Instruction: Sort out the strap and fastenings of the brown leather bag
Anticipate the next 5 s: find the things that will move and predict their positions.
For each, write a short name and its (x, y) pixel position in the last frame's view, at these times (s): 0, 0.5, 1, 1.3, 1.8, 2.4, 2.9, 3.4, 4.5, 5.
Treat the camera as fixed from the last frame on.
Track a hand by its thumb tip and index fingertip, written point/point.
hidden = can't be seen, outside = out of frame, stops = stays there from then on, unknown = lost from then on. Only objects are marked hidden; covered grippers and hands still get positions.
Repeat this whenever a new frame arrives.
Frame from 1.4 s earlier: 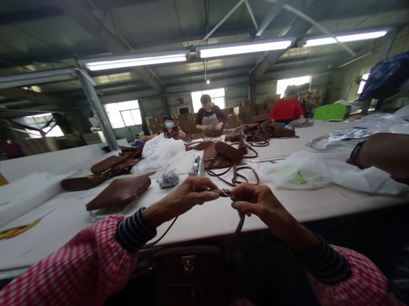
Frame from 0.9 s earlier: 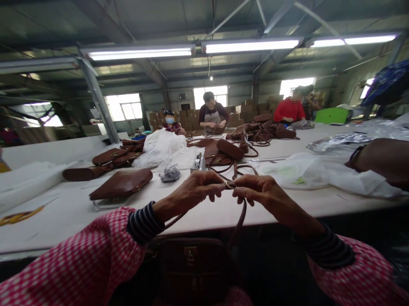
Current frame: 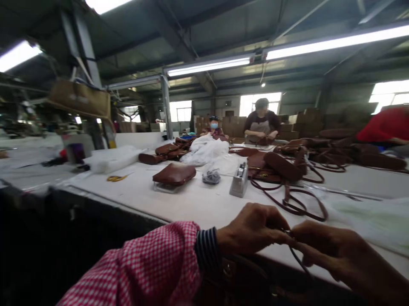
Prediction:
left hand: (309, 248)/(292, 236) (289, 266)/(278, 245) (286, 243)/(281, 240) (289, 222)/(288, 216) (295, 231)/(290, 226) (308, 211)/(301, 211) (305, 215)/(293, 217) (284, 225)/(271, 226) (233, 223)/(236, 230) (220, 226)/(225, 226)
right hand: (293, 248)/(291, 245) (280, 262)/(298, 266) (287, 243)/(281, 234) (292, 223)/(286, 219) (306, 217)/(304, 213) (307, 198)/(304, 203) (303, 210)/(298, 200) unknown

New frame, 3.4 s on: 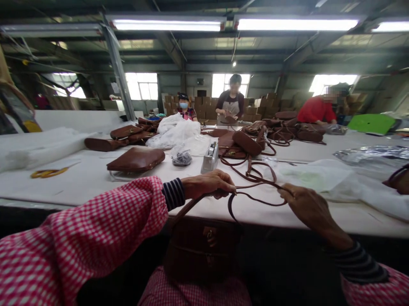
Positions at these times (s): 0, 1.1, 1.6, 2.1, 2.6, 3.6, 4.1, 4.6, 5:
brown leather bag with strap: (203, 250) (197, 248) (201, 250) (194, 249) (207, 244) (191, 246) (182, 263) (182, 274) (204, 284)
left hand: (243, 192)/(233, 194) (199, 198)/(202, 205) (186, 204)/(192, 203) (231, 188)/(228, 187) (214, 198)/(208, 203) (173, 223)/(173, 223) (173, 225)/(172, 229) (175, 221)/(171, 227) (176, 234)/(168, 234)

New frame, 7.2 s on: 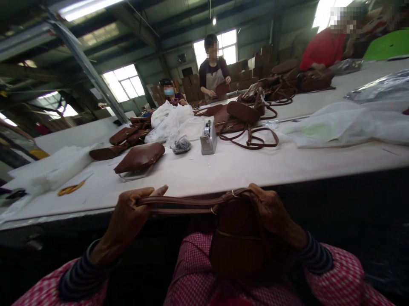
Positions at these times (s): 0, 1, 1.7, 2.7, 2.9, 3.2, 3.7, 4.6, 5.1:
brown leather bag with strap: (240, 238) (238, 235) (236, 240) (216, 232) (218, 229) (217, 230) (225, 225) (235, 221) (231, 223)
right hand: (244, 192)/(246, 202) (244, 187)/(249, 198) (230, 194)/(235, 203) (220, 187)/(226, 196) (219, 189)/(225, 199) (214, 189)/(214, 198) (237, 176)/(235, 184) (260, 168)/(263, 179) (260, 170)/(264, 182)

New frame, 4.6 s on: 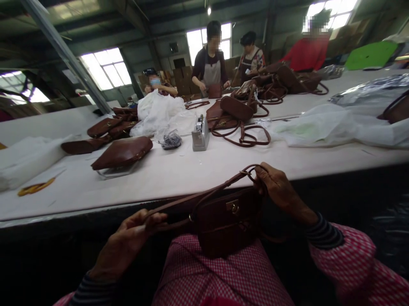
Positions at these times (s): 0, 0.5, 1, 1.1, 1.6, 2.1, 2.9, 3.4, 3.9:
brown leather bag with strap: (228, 223) (223, 225) (224, 224) (225, 224) (223, 221) (222, 225) (219, 229) stops
left hand: (149, 225)/(152, 217) (168, 228)/(175, 215) (193, 211)/(193, 206) (193, 211)/(195, 207) (190, 199)/(194, 196) (202, 200)/(194, 194) (204, 205)/(200, 210) (199, 208)/(194, 216) (196, 205)/(191, 218)
right hand: (255, 167)/(257, 178) (255, 169)/(257, 182) (260, 171)/(260, 183) (261, 172)/(261, 184) (260, 174)/(258, 184) (257, 176)/(254, 184) (266, 175)/(266, 181) (325, 168)/(328, 174) (303, 207)/(302, 200)

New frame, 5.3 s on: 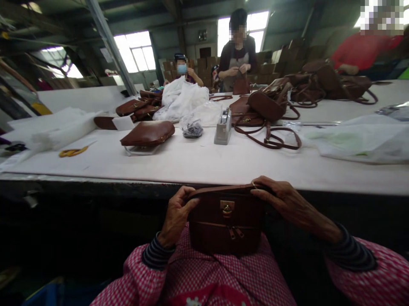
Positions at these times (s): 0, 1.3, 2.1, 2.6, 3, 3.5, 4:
brown leather bag with strap: (226, 223) (242, 225) (239, 226) (234, 219) (233, 214) (235, 223) (232, 223)
left hand: (200, 198)/(196, 195) (259, 191)/(260, 193) (256, 188)/(249, 186) (259, 187)/(249, 185) (259, 191)/(248, 185) (249, 179)/(241, 184) (239, 190)/(240, 190)
right hand: (252, 191)/(252, 193) (263, 194)/(255, 186) (255, 189)/(251, 186) (252, 192)/(248, 184) unknown

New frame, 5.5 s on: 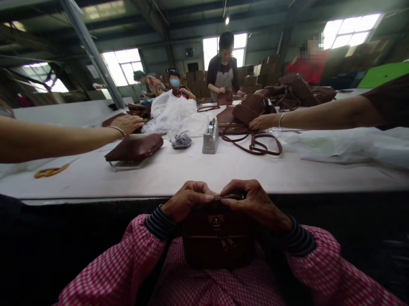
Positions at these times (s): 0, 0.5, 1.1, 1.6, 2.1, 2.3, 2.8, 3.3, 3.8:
left hand: (216, 199)/(210, 200) (210, 199)/(204, 200) (198, 219)/(189, 204) (193, 216)/(188, 211) (192, 217)/(188, 210) (194, 220)/(189, 210) (193, 228)/(193, 224) (196, 226)/(193, 220) (196, 223)/(194, 219)
right hand: (222, 202)/(221, 199) (225, 202)/(224, 199) (229, 202)/(229, 201) (233, 204)/(232, 202) (230, 194)/(231, 194) (224, 199)/(223, 196) (240, 206)/(236, 203) (259, 209)/(247, 190) (260, 206)/(249, 195)

